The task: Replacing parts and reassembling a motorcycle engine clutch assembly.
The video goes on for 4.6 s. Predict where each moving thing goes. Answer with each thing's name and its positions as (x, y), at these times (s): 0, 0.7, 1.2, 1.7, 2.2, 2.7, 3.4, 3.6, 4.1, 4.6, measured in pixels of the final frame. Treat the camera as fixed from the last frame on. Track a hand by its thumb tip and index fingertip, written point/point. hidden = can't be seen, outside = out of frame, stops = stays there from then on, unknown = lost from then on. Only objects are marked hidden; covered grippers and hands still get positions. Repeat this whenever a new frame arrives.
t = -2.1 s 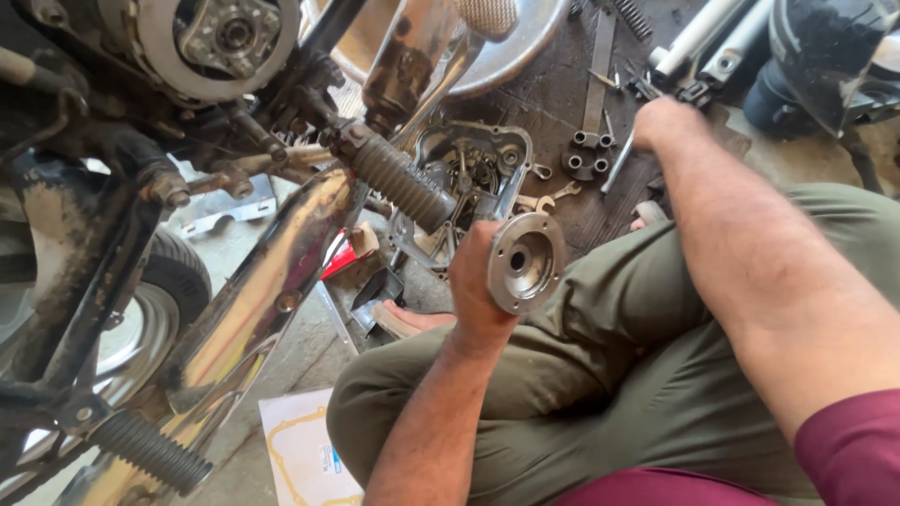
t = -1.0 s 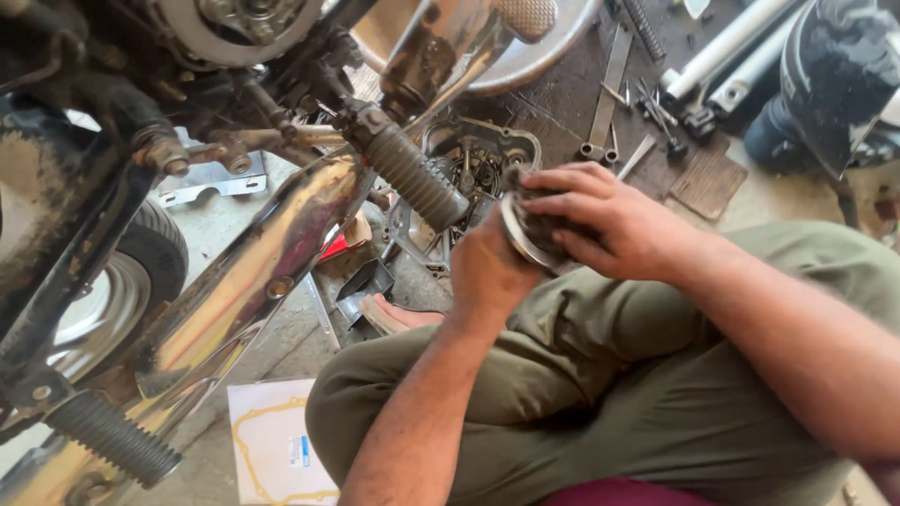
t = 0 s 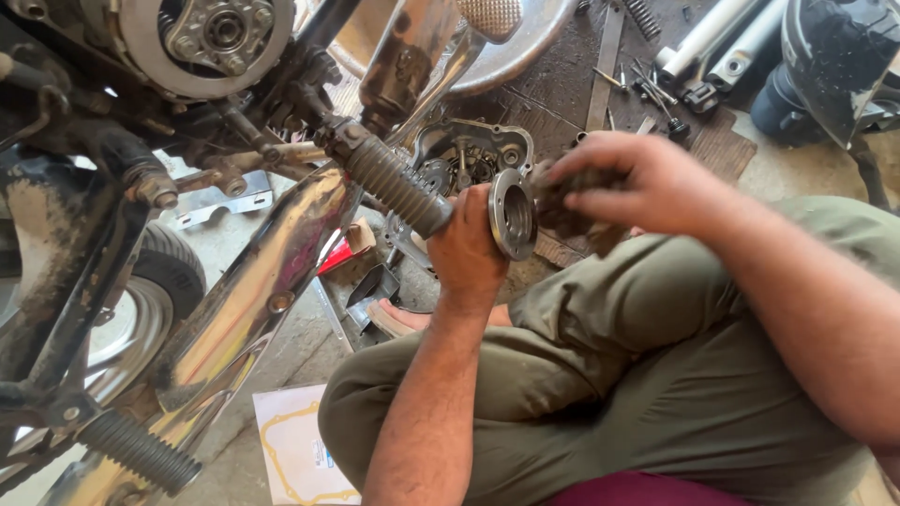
round metal oil filter rotor: (512, 215) (504, 228) (506, 218) (500, 237) (526, 241) (534, 250) (523, 246) (523, 244) (541, 227) (536, 164)
dirty brown rag: (579, 200) (565, 273) (516, 205) (580, 175) (556, 176) (567, 248) (584, 197) (607, 170) (587, 217) (571, 254)
left hand: (504, 207)/(493, 191) (525, 227)/(490, 200) (557, 242)/(528, 197) (534, 241)/(500, 210) (550, 243)/(518, 205) (549, 239)/(522, 215) (531, 236)/(508, 208) (542, 243)/(511, 211) (543, 236)/(525, 205) (520, 227)/(505, 221)
right hand: (579, 204)/(551, 180) (585, 234)/(532, 220) (529, 261)/(520, 231) (576, 161)/(586, 134) (564, 200)/(580, 174) (562, 250)/(582, 218) (610, 220)/(602, 211) (633, 171)/(619, 154) (576, 244)/(532, 155) (532, 244)/(526, 119)

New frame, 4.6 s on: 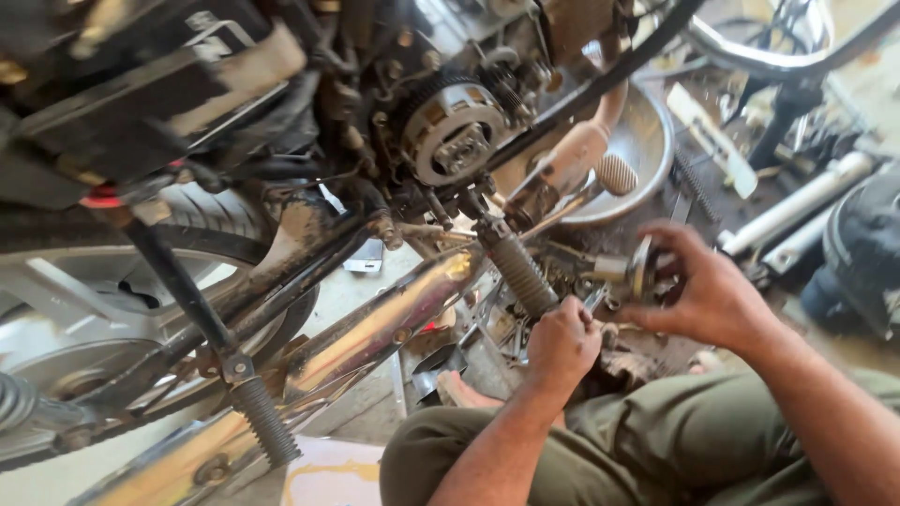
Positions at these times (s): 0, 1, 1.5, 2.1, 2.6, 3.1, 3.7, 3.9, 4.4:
round metal oil filter rotor: (636, 268) (527, 110) (532, 122) stops
left hand: (598, 320)/(587, 312) (601, 324)/(594, 319) (581, 317)/(575, 313) (551, 291)/(547, 282) (568, 301)/(544, 295) (560, 286)/(542, 285) (544, 274)/(536, 275) (554, 273)/(547, 266) (555, 274)/(549, 276)
right hand: (622, 324)/(632, 238) (495, 157)/(547, 54) (647, 170)/(685, 88) (681, 254)/(685, 227) (690, 254)/(697, 224) (686, 256)/(697, 222) (681, 256)/(693, 225) (681, 258)/(692, 228) (701, 257)/(693, 233)

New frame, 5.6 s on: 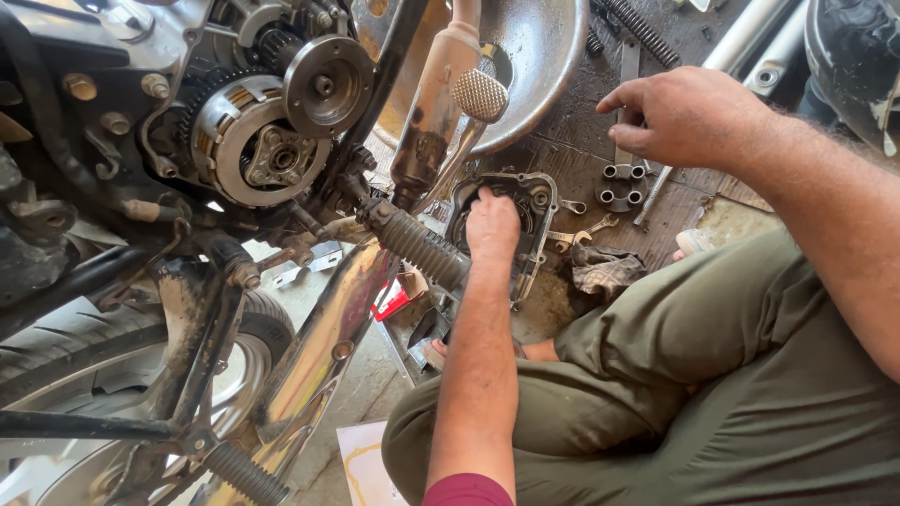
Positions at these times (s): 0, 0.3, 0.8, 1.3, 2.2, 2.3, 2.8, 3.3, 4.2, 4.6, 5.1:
round metal oil filter rotor: (328, 86) (328, 86) (328, 86) (328, 86) (328, 86) (328, 86) (328, 86) (328, 86) (310, 96) (316, 107) (610, 93)
dirty brown rag: (606, 270) (606, 270) (604, 267) (562, 248) (603, 265) stops
short dark bolt: hidden (499, 200) (511, 245) (534, 222) (524, 211) (525, 212) (514, 222) (503, 221) (545, 226) (545, 222) hidden
short dark bolt: hidden hidden hidden hidden (561, 172) (559, 171) (531, 220) (517, 222) hidden hidden hidden
left hand: (504, 208)/(500, 211) (513, 195)/(506, 200) (533, 236)/(528, 238) (548, 226)/(543, 227) (531, 221)/(520, 202) (524, 221)/(517, 201) (508, 236)/(497, 211) (508, 236)/(495, 212) (537, 226)/(546, 210) (537, 224)/(546, 208) (562, 234)/(563, 220)
right hand: (615, 134)/(606, 105) (611, 146)/(608, 121) (600, 256)/(605, 247) (562, 227)/(550, 207) (570, 160)/(557, 159) (570, 156)/(553, 159) (544, 225)/(531, 197) (532, 254)/(511, 199) (326, 144)/(329, 15) (337, 141)/(346, 31) (596, 135)/(647, 71)

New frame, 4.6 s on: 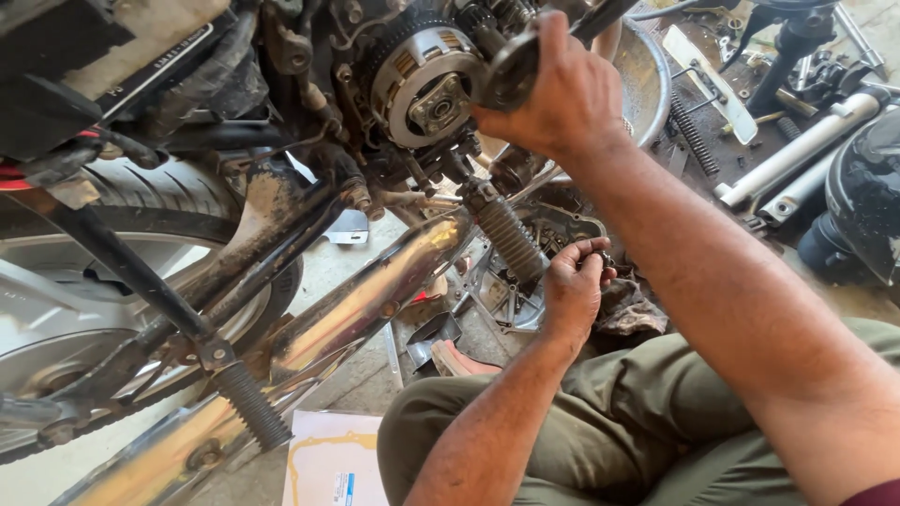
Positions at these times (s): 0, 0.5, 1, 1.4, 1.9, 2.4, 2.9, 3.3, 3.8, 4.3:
round metal oil filter rotor: (509, 73) (703, 168) (633, 213) (630, 221) (618, 221) (625, 224) (630, 236) stops
curved black metal guard plate: (433, 339) (433, 339) (433, 339) (433, 339) (433, 339) (433, 339) (419, 337) (420, 331) (569, 349) (526, 184)
left hand: (596, 254)/(608, 244) (609, 274)/(612, 262) (636, 277)/(638, 266) (619, 267)/(617, 250) (634, 316)/(625, 299) (424, 331)/(424, 313) (415, 371)/(415, 317) (408, 367)/(402, 310) (527, 349)/(583, 292) (438, 209)/(392, 176)
right hand: (485, 113)/(546, 31) (674, 199)/(723, 167) (615, 237)/(654, 201) (620, 211)/(638, 217) (619, 210)/(634, 208) (631, 235)/(635, 231) (629, 223)/(636, 218) (642, 225)/(654, 222) (583, 322)/(534, 301) (558, 178)/(541, 162)

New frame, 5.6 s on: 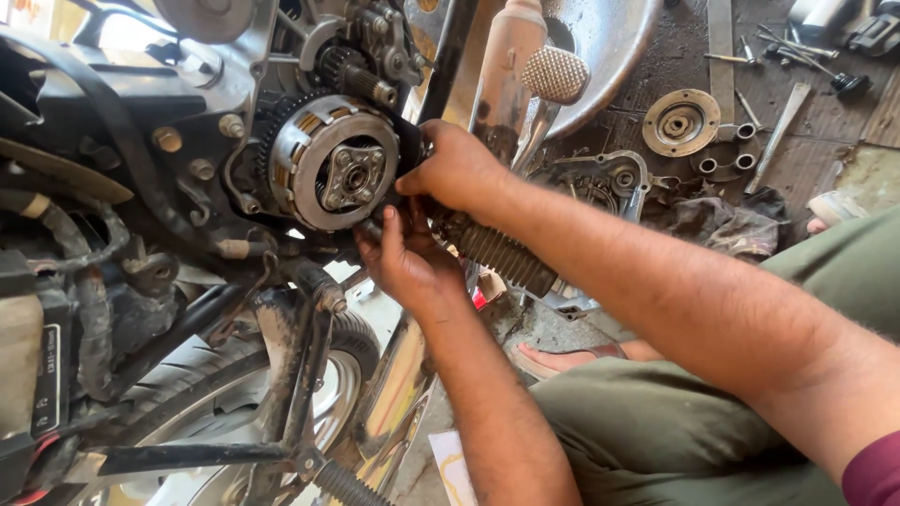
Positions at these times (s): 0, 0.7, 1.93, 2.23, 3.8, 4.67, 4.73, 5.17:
curved black metal guard plate: (408, 148) (394, 175) hidden hidden (420, 158) (428, 155) (428, 157) (434, 169)
short dark bolt: hidden hidden (403, 235) (406, 234) (419, 237) (418, 243) stops
left hand: (389, 210)/(361, 201) (358, 227)/(371, 199) (374, 209)/(362, 186) (377, 208)/(366, 193) (389, 208)/(400, 176) (389, 211)/(397, 181) (390, 213)/(398, 183) (397, 215)/(404, 185)
right hand: (398, 187)/(414, 144) (387, 176)/(389, 138) (586, 233)/(586, 232) (550, 263)/(553, 261) (495, 153)/(508, 147) (424, 110)/(426, 103) (425, 111)/(427, 102) (430, 116)/(436, 108)

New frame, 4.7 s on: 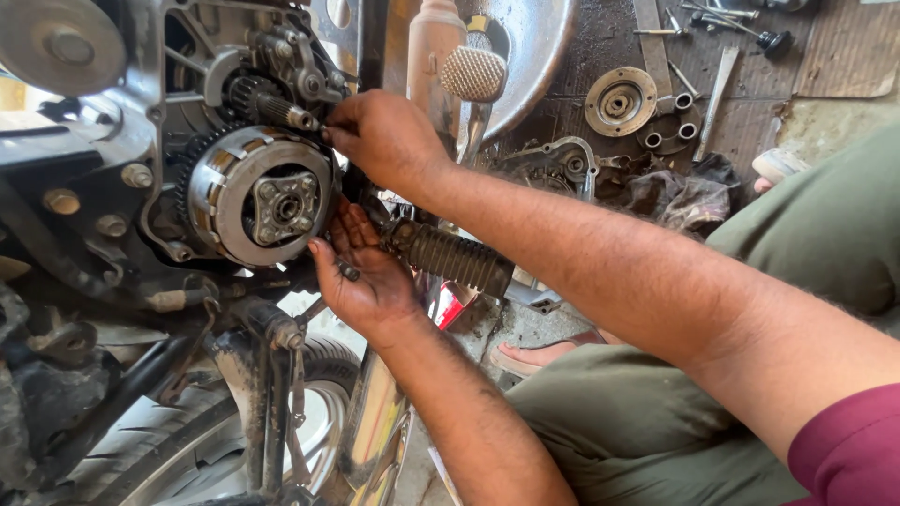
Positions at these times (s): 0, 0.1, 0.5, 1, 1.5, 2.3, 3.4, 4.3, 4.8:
curved black metal guard plate: (347, 180) (348, 182) (357, 193) (364, 190) (355, 195) stops
short dark bolt: (325, 129) (324, 132) (331, 134) (342, 136) (331, 137) (320, 142) (320, 146) stops
left hand: (310, 244)/(320, 210) (311, 245)/(322, 212) (320, 247)/(328, 213) (326, 246)/(336, 214) (319, 245)/(330, 214) (315, 251)/(318, 226) stops
right hand: (326, 136)/(330, 127) (328, 136)/(332, 127) (335, 140)/(343, 131) (344, 135)/(350, 126) (334, 140)/(342, 133) (323, 150)/(329, 137) stops

